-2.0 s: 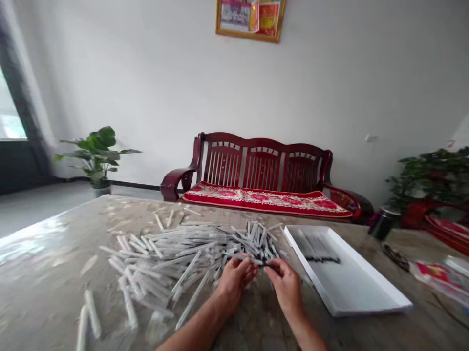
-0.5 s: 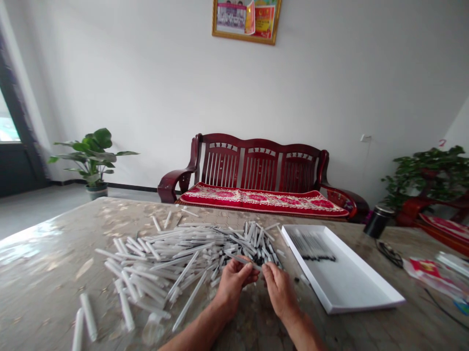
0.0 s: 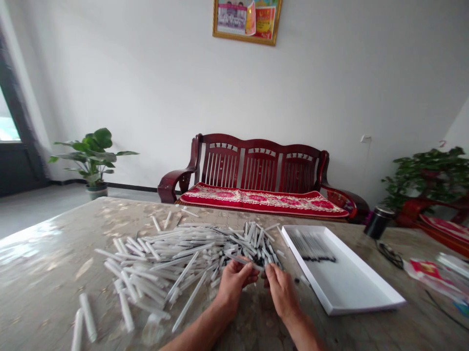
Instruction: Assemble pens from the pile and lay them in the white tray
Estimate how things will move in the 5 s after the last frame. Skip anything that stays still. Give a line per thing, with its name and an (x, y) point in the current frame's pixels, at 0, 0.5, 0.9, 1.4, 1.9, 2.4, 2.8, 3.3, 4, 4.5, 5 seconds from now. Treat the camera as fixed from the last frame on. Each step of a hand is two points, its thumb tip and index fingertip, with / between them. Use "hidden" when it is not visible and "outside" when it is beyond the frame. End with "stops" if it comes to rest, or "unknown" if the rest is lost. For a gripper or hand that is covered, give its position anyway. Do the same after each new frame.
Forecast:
translucent white pen: (248, 262) (247, 262) (248, 263) (248, 264) (234, 254) (236, 257) (237, 257) (253, 260) (264, 262) (259, 264) (251, 250)
left hand: (254, 264)/(249, 264) (254, 264)/(249, 265) (256, 265)/(250, 266) (255, 265)/(250, 266) (243, 254)/(238, 255) (243, 256)/(239, 257) (240, 253)/(244, 261) (247, 266)/(253, 260) (250, 269)/(256, 266) (249, 270)/(255, 267) (248, 261)/(251, 260)
right hand: (266, 264)/(263, 278) (261, 266)/(261, 276) (266, 262)/(263, 284) (263, 264)/(262, 284) (287, 263)/(281, 257) (283, 274)/(279, 273) (283, 267)/(280, 265) (277, 259)/(277, 254) (274, 257)/(276, 255) (270, 259)/(274, 260) (266, 261)/(261, 263)

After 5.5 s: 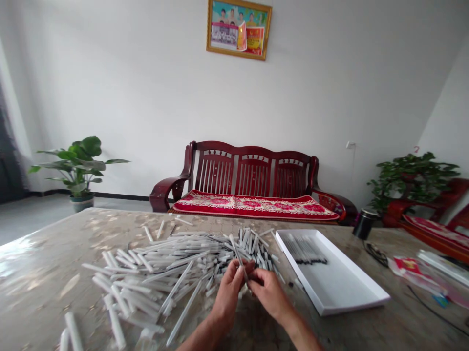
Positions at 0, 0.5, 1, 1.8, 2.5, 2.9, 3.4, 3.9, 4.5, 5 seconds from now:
translucent white pen: (239, 258) (301, 246) (322, 247) hidden hidden hidden hidden hidden hidden hidden
translucent white pen: hidden hidden hidden hidden hidden (261, 243) (264, 248) (248, 276) (223, 259) (222, 260)
left hand: (244, 266)/(248, 266) (258, 281)/(258, 281) (251, 277)/(254, 283) (238, 268)/(242, 270) (236, 265)/(241, 268) (237, 266)/(242, 268) (238, 269)/(242, 267) (236, 270)/(243, 264) (233, 257)/(233, 265) (230, 255)/(230, 260)
right hand: (247, 279)/(243, 284) (306, 260)/(306, 267) (330, 257)/(328, 260) (270, 260)/(266, 260) (254, 252)/(253, 247) (262, 258)/(259, 254) (271, 255)/(266, 254) (256, 266)/(245, 266) (254, 284)/(250, 291) (253, 280)/(250, 289)

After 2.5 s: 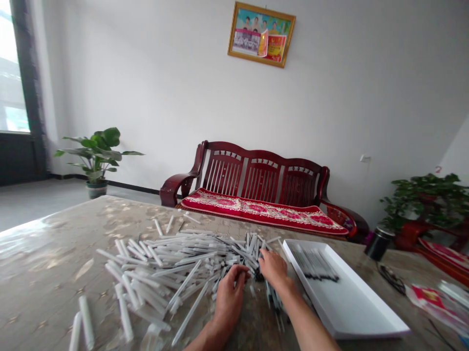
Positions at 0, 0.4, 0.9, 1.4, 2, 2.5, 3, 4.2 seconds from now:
translucent white pen: hidden (270, 250) (272, 256) (257, 283) (232, 262) (230, 263) (233, 264) (239, 267)
thin pen ink refill: hidden hidden hidden hidden hidden hidden (282, 269) (269, 275)
left hand: (245, 271)/(249, 274) (246, 272)/(250, 275) (246, 274)/(250, 274) (244, 276)/(251, 271) (242, 262)/(241, 270) (239, 259)/(238, 265) (240, 264)/(239, 265) (247, 267)/(245, 269)
right hand: (262, 259)/(260, 254) (269, 266)/(266, 261) (279, 265)/(273, 263) (265, 274)/(253, 273) (261, 292)/(256, 299) (260, 288)/(256, 297) (288, 273)/(288, 268) (272, 278)/(271, 277)

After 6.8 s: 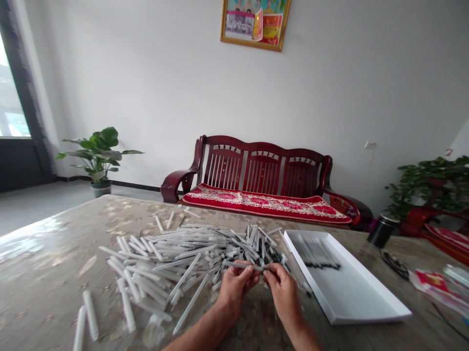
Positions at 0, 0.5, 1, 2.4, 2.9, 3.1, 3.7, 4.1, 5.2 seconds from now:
translucent white pen: (248, 266) (250, 268) (249, 268) (247, 269) (253, 273) (255, 299) (248, 264) stops
left hand: (255, 267)/(250, 268) (257, 269)/(251, 270) (259, 269)/(253, 271) (259, 270)/(253, 272) (260, 267)/(262, 279) (266, 276)/(268, 303) (251, 260)/(247, 263) stops
right hand: (264, 269)/(263, 270) (271, 268)/(264, 278) (268, 269)/(265, 278) (264, 269)/(263, 282) (275, 266)/(278, 287) (273, 270)/(273, 286) (298, 280)/(290, 278) (299, 275)/(291, 267) (270, 266)/(270, 266)

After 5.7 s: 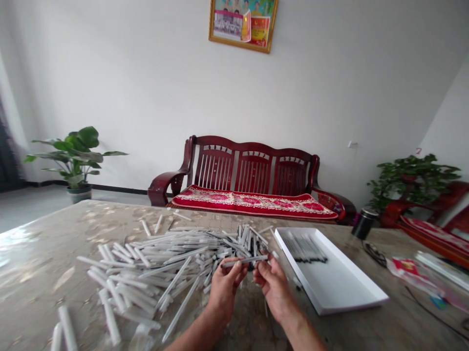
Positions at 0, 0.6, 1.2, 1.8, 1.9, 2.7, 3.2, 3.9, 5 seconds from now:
translucent white pen: (245, 260) (267, 258) (335, 254) (320, 238) (318, 237) hidden hidden hidden hidden
translucent white pen barrel: hidden hidden hidden hidden hidden (258, 245) (253, 255) (224, 260) (225, 263)
left hand: (242, 263)/(238, 263) (253, 274)/(245, 267) (256, 276)/(250, 276) (254, 275)/(251, 278) (254, 275)/(251, 279) (245, 270)/(243, 270) (240, 275)/(242, 258) (234, 258)/(235, 265) (235, 258)/(233, 262)
right hand: (261, 263)/(262, 252) (271, 252)/(267, 253) (330, 242)/(329, 248) unknown

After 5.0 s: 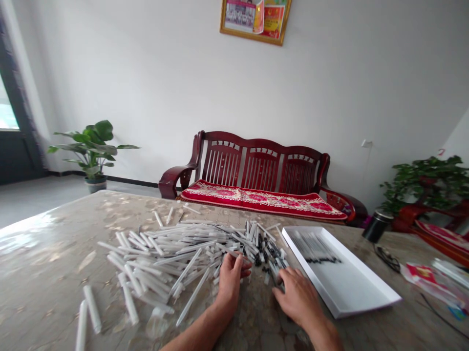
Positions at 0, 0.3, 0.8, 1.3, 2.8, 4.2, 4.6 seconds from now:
translucent white pen barrel: (234, 256) (234, 256) (232, 253) (235, 253) (237, 255) (242, 257) (245, 258)
left hand: (244, 252)/(242, 255) (245, 254)/(242, 256) (238, 246)/(235, 255) (240, 247)/(238, 255) (245, 252)/(243, 256) (251, 255)/(246, 258) (254, 258)/(249, 259)
right hand: (280, 287)/(279, 284) (284, 284)/(278, 283) (273, 276)/(269, 278) (272, 275)/(268, 275) (268, 273)/(261, 268) (260, 262)/(260, 264) (260, 264)/(260, 264)

